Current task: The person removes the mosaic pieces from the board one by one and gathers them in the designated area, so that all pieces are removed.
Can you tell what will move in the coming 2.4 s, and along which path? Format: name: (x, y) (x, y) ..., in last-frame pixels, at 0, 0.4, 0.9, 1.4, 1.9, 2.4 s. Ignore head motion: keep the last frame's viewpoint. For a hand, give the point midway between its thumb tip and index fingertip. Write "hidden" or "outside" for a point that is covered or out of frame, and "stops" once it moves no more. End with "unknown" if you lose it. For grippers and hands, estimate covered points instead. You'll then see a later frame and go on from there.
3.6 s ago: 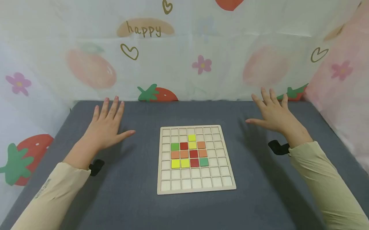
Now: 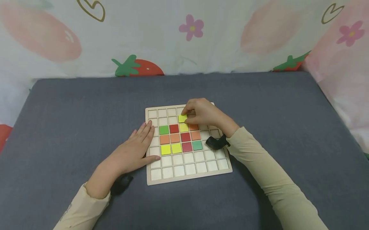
yellow square mosaic tile: (183, 119) (192, 116) (201, 115) (209, 112) (217, 111) (227, 109)
right hand: (182, 119) (190, 116) (199, 115) (206, 114) (215, 112) (224, 110)

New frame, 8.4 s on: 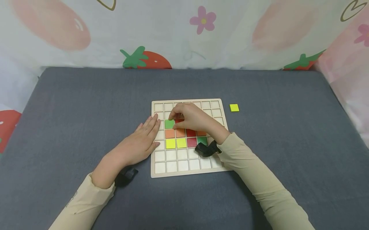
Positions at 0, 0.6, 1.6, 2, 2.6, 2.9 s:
green square mosaic tile: (170, 124) (169, 124) (175, 127) (185, 125) (196, 122) (203, 120)
right hand: (170, 124) (170, 124) (177, 126) (185, 125) (196, 123) (203, 120)

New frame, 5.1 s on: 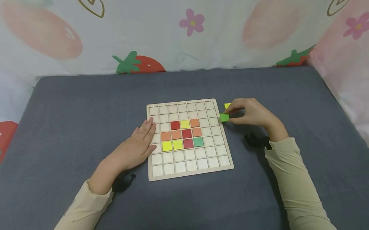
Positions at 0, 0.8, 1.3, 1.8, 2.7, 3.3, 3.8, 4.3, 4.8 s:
right hand: (223, 118) (223, 118) (223, 119) (222, 117) (212, 115) (196, 117) (187, 119) (180, 121) (176, 122)

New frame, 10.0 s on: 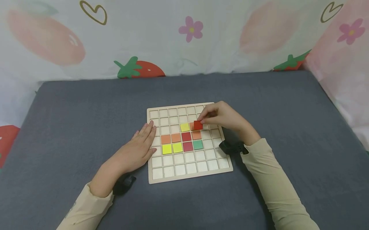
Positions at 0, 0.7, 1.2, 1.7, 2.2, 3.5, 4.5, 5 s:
red square mosaic tile: (198, 125) (211, 122) (216, 121) (221, 119) (225, 118) (235, 119) stops
right hand: (197, 122) (209, 119) (215, 117) (219, 116) (222, 115) (231, 116) stops

